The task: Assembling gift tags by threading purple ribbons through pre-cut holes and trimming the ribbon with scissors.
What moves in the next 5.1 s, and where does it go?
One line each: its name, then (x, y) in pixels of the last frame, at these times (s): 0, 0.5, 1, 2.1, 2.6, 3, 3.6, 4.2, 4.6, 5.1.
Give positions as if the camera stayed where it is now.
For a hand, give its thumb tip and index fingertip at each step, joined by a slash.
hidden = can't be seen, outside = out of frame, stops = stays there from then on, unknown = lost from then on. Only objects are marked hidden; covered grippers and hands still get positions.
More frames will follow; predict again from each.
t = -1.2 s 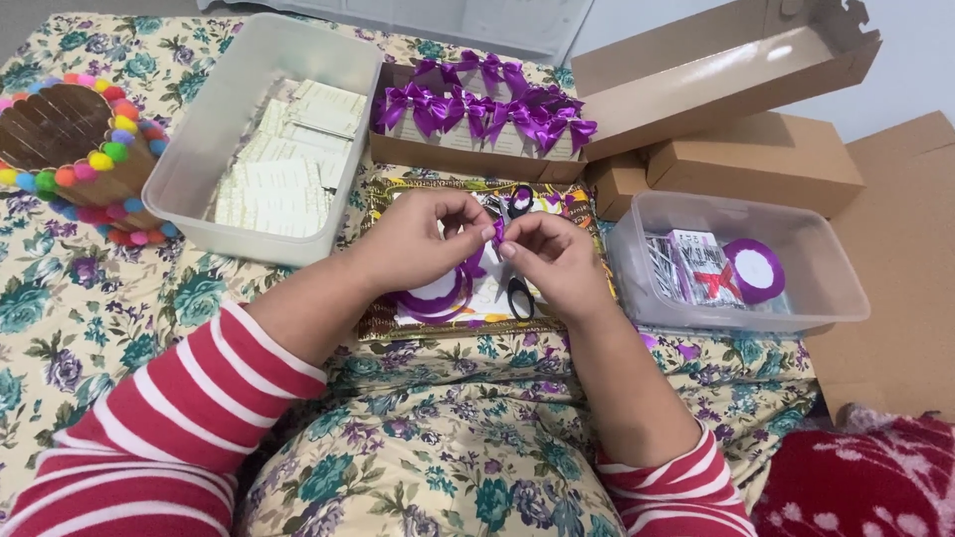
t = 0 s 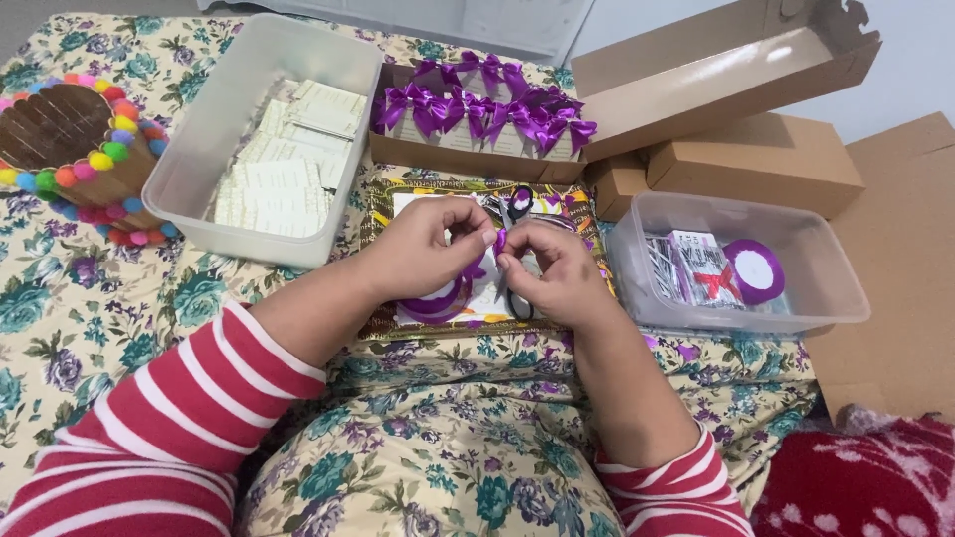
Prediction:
gift tag with purple ribbon bow: (497, 242) (480, 230) (490, 238) (495, 240) (503, 236) (494, 249) (497, 246) (487, 234) (494, 230) (495, 247)
left hand: (489, 231)/(489, 243) (470, 210)/(473, 219) (489, 246)/(494, 240) (481, 233)/(488, 233) (494, 234)/(500, 225) (485, 237)/(489, 241) (495, 251)/(498, 241) (477, 204)/(492, 224) (484, 243)/(490, 231) (489, 242)/(499, 239)
right hand: (497, 258)/(503, 261) (522, 253)/(503, 246) (510, 233)/(510, 230) (522, 230)/(510, 223) (476, 273)/(493, 218) (483, 280)/(500, 221) (481, 284)/(500, 223) (506, 238)/(505, 241) (508, 238)/(511, 230) (511, 231)/(512, 232)

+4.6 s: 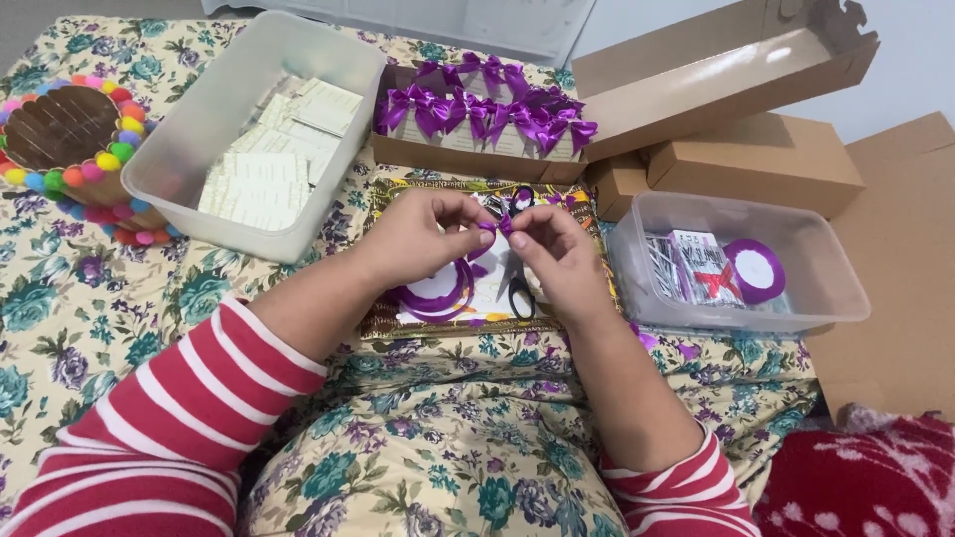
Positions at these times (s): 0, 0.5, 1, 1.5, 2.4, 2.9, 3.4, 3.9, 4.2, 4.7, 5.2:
gift tag with purple ribbon bow: (497, 230) (497, 246) (503, 244) (501, 247) (503, 252) (496, 250) (496, 250) (498, 240) (495, 239) (499, 235) (484, 253)
left hand: (487, 242)/(493, 230) (491, 242)/(501, 238) (487, 238)/(501, 234) (487, 239)/(501, 237) (486, 243)/(501, 243) (483, 236)/(495, 238) (480, 233)/(493, 235) (487, 232)/(491, 232) (490, 238)/(496, 237) (489, 233)/(492, 223) (445, 199)/(451, 189)
right hand: (511, 238)/(514, 229) (514, 231)/(514, 232) (527, 228)/(518, 229) (520, 235)/(516, 240) (514, 233)/(508, 242) (503, 250)/(504, 240) (515, 246)/(512, 244) (508, 255)/(521, 215) (499, 257)/(517, 222) (493, 257)/(511, 210) (515, 265)/(496, 250)

